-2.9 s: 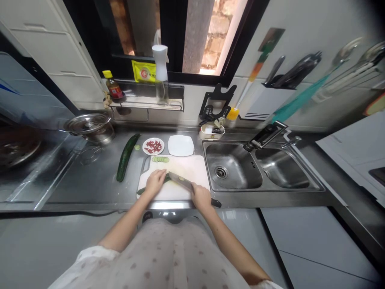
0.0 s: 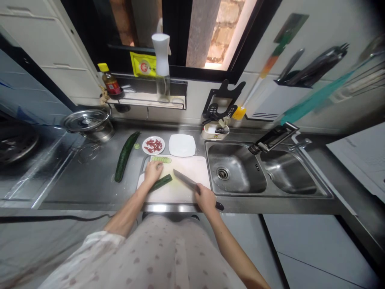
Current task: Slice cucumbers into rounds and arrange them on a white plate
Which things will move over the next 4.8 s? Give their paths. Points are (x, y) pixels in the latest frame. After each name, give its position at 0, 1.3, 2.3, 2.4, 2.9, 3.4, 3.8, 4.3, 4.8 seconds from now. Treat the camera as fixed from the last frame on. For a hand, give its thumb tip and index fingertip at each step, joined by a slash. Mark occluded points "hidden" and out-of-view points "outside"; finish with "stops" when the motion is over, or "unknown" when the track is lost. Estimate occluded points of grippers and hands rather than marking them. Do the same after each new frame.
kitchen knife with black handle: (191, 185) (177, 179) (173, 177) (174, 177) (177, 183) (173, 177) (175, 181) (173, 178) (171, 175)
left hand: (161, 166)/(163, 164) (168, 179)/(171, 177) stops
right hand: (198, 191)/(196, 185) (181, 185)/(181, 188) (176, 181)/(176, 181) (177, 182)/(176, 183) (182, 191)/(181, 192) (177, 183)/(176, 183) (181, 188)/(179, 189) (178, 185)/(177, 185) (176, 181)/(174, 181)

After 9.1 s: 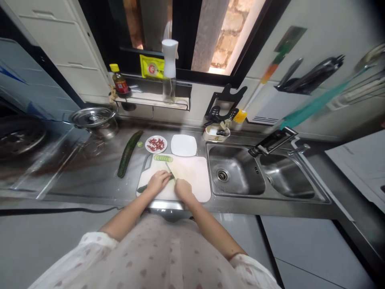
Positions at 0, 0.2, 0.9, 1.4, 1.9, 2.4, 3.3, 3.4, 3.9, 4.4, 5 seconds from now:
kitchen knife with black handle: (173, 176) (176, 181) (172, 175) (176, 182) (180, 189) (185, 190) (191, 185) (191, 185) (196, 181) (195, 180) (194, 179)
round cucumber slice: hidden hidden hidden hidden hidden hidden (183, 176) (180, 166) (173, 160) stops
left hand: (169, 177)/(172, 176) (169, 177)/(172, 176) (169, 177)/(172, 176) (169, 177)/(172, 176) (169, 177)/(172, 176) (169, 176)/(171, 174) (182, 173)/(182, 173) (178, 166)/(178, 167) (171, 158)/(171, 158) (171, 157)/(171, 159) (161, 185)/(161, 173)
right hand: (179, 185)/(177, 184) (182, 188)/(179, 189) (177, 182)/(175, 181) (182, 191)/(180, 190) (186, 198)/(184, 197) (193, 196)/(191, 197) (195, 189)/(194, 181) (196, 190)/(196, 182) (200, 187)/(200, 190) (199, 186)/(198, 189) (197, 185)/(197, 188)

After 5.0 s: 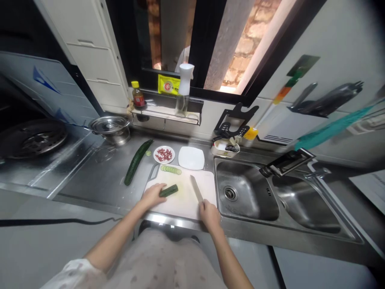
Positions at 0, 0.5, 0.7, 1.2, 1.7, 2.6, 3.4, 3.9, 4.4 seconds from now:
kitchen knife with black handle: (199, 195) (198, 195) (198, 194) (198, 194) (198, 194) (199, 195) (198, 194) (192, 193) (180, 197)
partly cut cucumber: (163, 193) (154, 186) (146, 178) (143, 177) (143, 180) stops
round cucumber slice: (179, 172) (179, 172) (179, 172) (179, 172) (179, 172) (178, 171) (169, 183) stops
left hand: (165, 198)/(166, 185) (158, 188)/(157, 180) (150, 180)/(147, 174) (148, 176)/(143, 172) (161, 182)/(161, 176) (177, 172)/(177, 172) (167, 182)/(167, 180) (164, 182)/(164, 179) (164, 182)/(163, 180)
right hand: (203, 202)/(202, 206) (202, 203)/(202, 206) (201, 203)/(201, 206) (201, 202)/(201, 206) (201, 202)/(201, 206) (201, 203)/(201, 207) (202, 202)/(201, 206) (197, 200)/(196, 202) (187, 203)/(187, 203)

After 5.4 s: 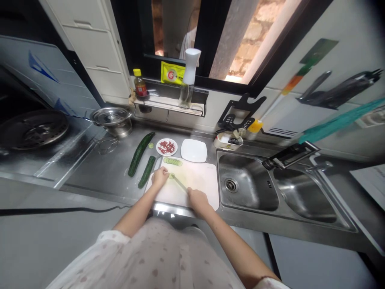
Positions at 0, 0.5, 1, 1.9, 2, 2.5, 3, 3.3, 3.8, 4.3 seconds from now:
kitchen knife with black handle: (183, 187) (182, 186) (182, 185) (182, 186) (182, 186) (182, 183) (185, 187) (186, 190) (197, 190) (200, 187)
right hand: (192, 194)/(189, 193) (190, 191)/(188, 191) (190, 192)/(188, 192) (190, 192)/(187, 192) (190, 191)/(187, 191) (190, 188)/(188, 189) (193, 194)/(190, 194) (193, 198)/(192, 197) (201, 197)/(200, 200) (203, 194)/(202, 196)

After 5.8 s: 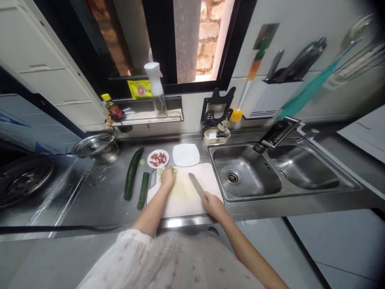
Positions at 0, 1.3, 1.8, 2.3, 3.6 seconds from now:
kitchen knife with black handle: (200, 190) (189, 196) (187, 197) (185, 194) (185, 192)
round cucumber slice: (175, 171) (174, 184) stops
left hand: (174, 171)/(173, 170) (170, 181)/(171, 180) stops
right hand: (204, 196)/(204, 198) (196, 202)/(196, 202) (196, 206)/(193, 204) (193, 202)/(191, 202) (193, 199)/(190, 200)

